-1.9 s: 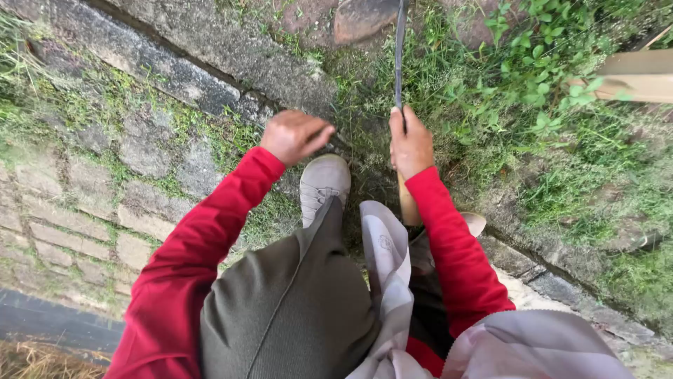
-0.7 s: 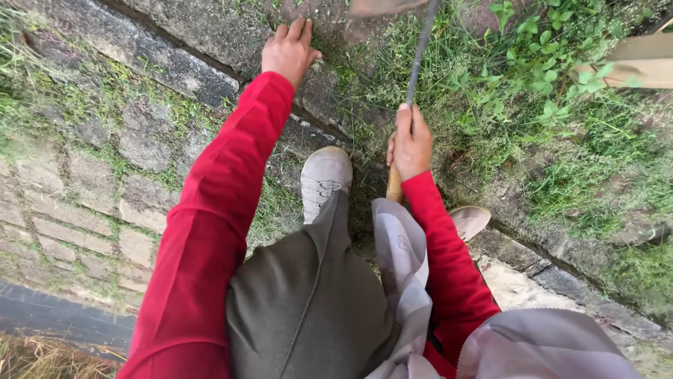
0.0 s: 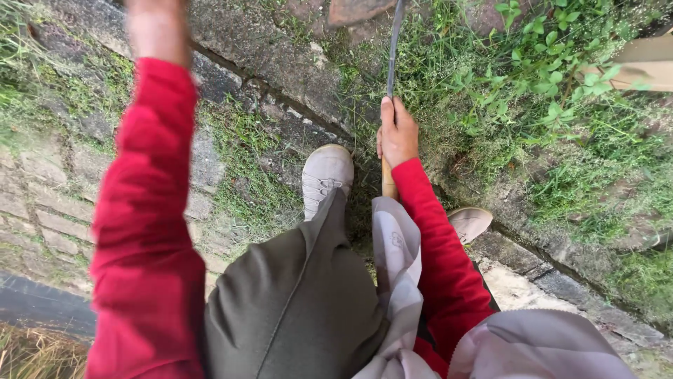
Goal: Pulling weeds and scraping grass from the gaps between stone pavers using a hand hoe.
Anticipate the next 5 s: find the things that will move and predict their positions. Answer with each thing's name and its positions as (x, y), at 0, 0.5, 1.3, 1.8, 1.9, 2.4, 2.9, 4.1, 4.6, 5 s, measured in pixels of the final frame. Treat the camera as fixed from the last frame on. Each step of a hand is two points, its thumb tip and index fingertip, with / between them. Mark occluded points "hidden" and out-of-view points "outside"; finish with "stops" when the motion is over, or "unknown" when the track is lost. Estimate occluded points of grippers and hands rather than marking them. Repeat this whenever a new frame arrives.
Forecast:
hand hoe with wooden handle: (391, 72) (434, 86) (470, 93) (405, 76) (390, 73) (468, 111) (622, 201) (520, 58) (510, 154) (575, 154)
left hand: (185, 5)/outside (162, 8)/(160, 26) outside/(272, 5) (260, 4)/(261, 9) (223, 2)/(223, 8) outside/(60, 20) (440, 333)/(349, 327) (378, 47)/(372, 49) outside (458, 26)/outside
right hand: (385, 101)/(379, 101) (428, 119)/(422, 133) (459, 123)/(446, 139) (399, 105)/(391, 113) (389, 103)/(387, 114) (483, 155)/(492, 152) (611, 253)/(622, 258) (519, 76)/(502, 96) (502, 189)/(493, 197) (550, 191)/(541, 203)

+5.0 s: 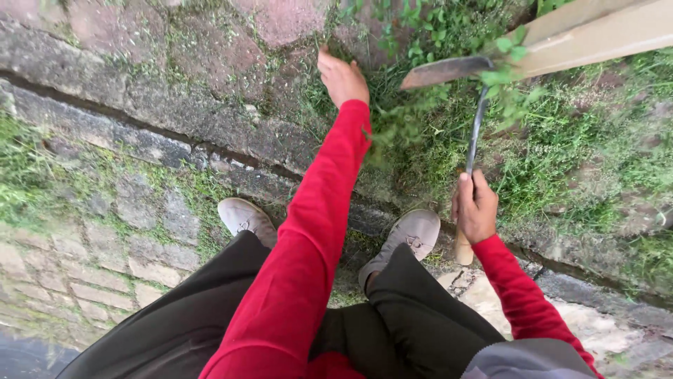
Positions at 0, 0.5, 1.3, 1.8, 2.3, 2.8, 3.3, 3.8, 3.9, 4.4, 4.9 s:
hand hoe with wooden handle: (474, 137) (458, 108) (391, 64) (392, 71) (395, 74) (393, 75) (398, 107) (444, 110) (441, 103) (480, 91) (494, 133)
clump of leafy weeds: hidden hidden hidden hidden hidden hidden hidden hidden hidden (404, 110) (419, 127)
left hand: (358, 56)/(323, 42) (350, 57)/(333, 62) (338, 59)/(347, 66) (344, 59)/(352, 68) (342, 74)/(350, 85) (378, 119)/(373, 119) (282, 126)/(283, 115) (341, 83)/(313, 80) (342, 96)/(317, 80) (389, 151)/(401, 115) (408, 151)/(400, 147)
right hand: (464, 175)/(461, 188) (450, 146)/(447, 155) (389, 92)/(389, 100) (391, 98)/(389, 105) (394, 99)/(394, 111) (396, 104)/(398, 114) (406, 134)/(409, 136) (439, 142)/(443, 153) (439, 133)/(440, 144) (468, 123)/(463, 134) (477, 160)/(477, 171)

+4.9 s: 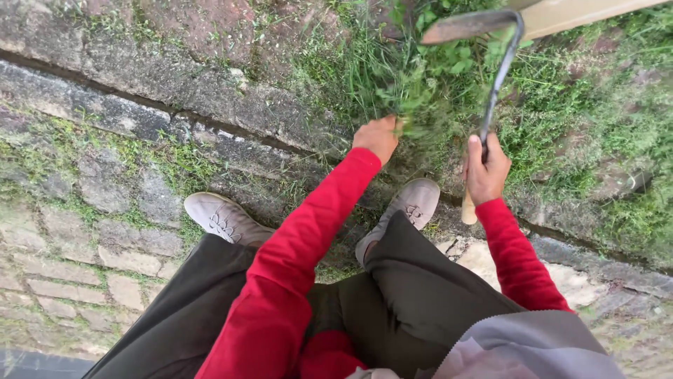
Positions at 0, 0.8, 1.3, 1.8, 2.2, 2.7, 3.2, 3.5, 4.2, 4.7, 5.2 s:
hand hoe with wooden handle: (490, 107) (543, 150) (520, 140) (533, 140) (549, 154) (541, 157) (578, 174) (470, 102) (421, 65) (420, 66) (416, 70)
clump of leafy weeds: (408, 103) (241, 1) outside hidden hidden hidden hidden hidden hidden hidden hidden
left hand: (397, 129)/(388, 125) (237, 26)/(240, 46) outside outside (406, 41)/outside (375, 75)/(354, 49) (365, 90)/(338, 65) (355, 75)/(344, 70) (363, 63)/(364, 78) (363, 60)/(363, 76) (393, 110)/(396, 104)
right hand: (472, 136)/(472, 148) (520, 166)/(512, 175) (501, 160)/(494, 173) (508, 159)/(502, 169) (521, 175)/(512, 185) (513, 177)/(502, 185) (523, 187)/(512, 189) (461, 136)/(460, 147) (420, 91)/(421, 106) (419, 91)/(417, 102) (414, 100)/(412, 110)

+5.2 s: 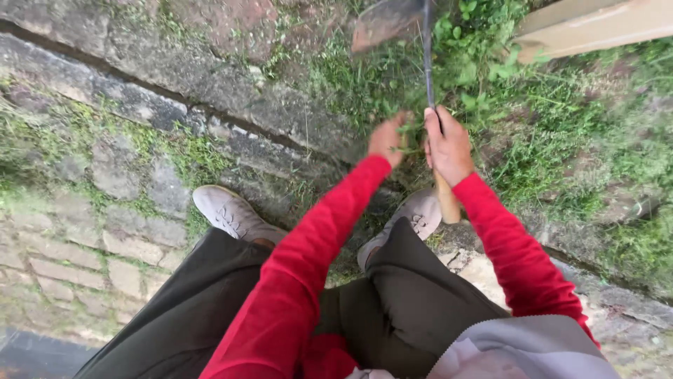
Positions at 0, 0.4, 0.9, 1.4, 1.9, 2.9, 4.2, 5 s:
hand hoe with wooden handle: (429, 84) (422, 96) (441, 72) (427, 78) (426, 69) (383, 69) (394, 105) (377, 73)
tuft of long grass: hidden hidden (337, 49) (329, 42) (312, 51) (292, 49) (288, 49) (304, 54)
left hand: (402, 122)/(406, 117) (330, 94)/(332, 93) (345, 62)/(306, 63) (325, 59)/(317, 68) (325, 48)/(324, 72) (299, 56)/(303, 70) (296, 69)/(290, 61) (306, 72)/(309, 77)
right hand: (425, 114)/(422, 124) (424, 125)/(426, 140) (434, 104)/(431, 119) (423, 107)/(424, 123) (421, 96)/(422, 111) (384, 90)/(388, 98) (394, 130)/(396, 135) (378, 93)/(385, 99)

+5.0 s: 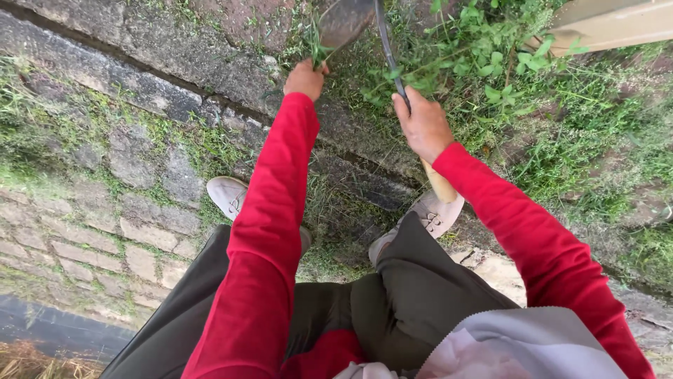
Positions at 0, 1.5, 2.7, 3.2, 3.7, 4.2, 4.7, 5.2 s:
hand hoe with wooden handle: (394, 74) (346, 66) (363, 78) (426, 87) (382, 64) (373, 87) (422, 96) (435, 68)
tuft of long grass: (317, 48) (109, 51) (74, 150) stops
left hand: (318, 67)/(321, 72) (127, 56)/(93, 39) (249, 72)/(238, 62) (294, 74)/(271, 61) (273, 77)/(268, 73) (90, 84)/(76, 67) (187, 76)/(180, 76) (248, 90)/(237, 85)
right hand: (395, 96)/(401, 102) (351, 94)/(360, 99) (368, 103)/(375, 108) (418, 115)/(423, 128) (377, 86)/(381, 96) (376, 108)/(379, 114) (424, 123)/(428, 136) (431, 88)/(429, 102)

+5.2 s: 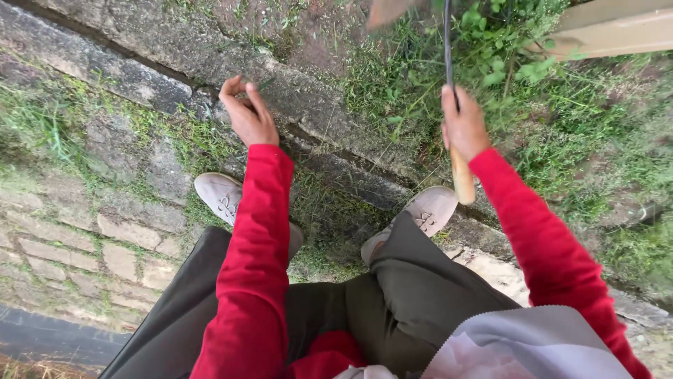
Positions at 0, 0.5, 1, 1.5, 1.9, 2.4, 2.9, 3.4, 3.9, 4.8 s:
hand hoe with wooden handle: (449, 68) (451, 100) (437, 50) (439, 46) (445, 58) (443, 63) (463, 81) (460, 81) (519, 109) (515, 114)
left hand: (250, 83)/(238, 78) (254, 84)/(246, 82) (253, 83)/(246, 81) (254, 83)/(246, 82) (254, 82)/(246, 82) (253, 82)/(246, 81) (252, 85)/(246, 84) (253, 88)/(254, 92) (358, 42)/(349, 11) (380, 35)/(386, 34)
right hand: (444, 89)/(440, 103) (442, 130)/(440, 134) (433, 70)/(447, 77) (440, 67)/(457, 75) (446, 81)/(465, 91) (442, 87)/(459, 95) (459, 109)/(475, 114) (456, 105)/(469, 117) (501, 141)/(504, 153) (497, 144)/(495, 157)

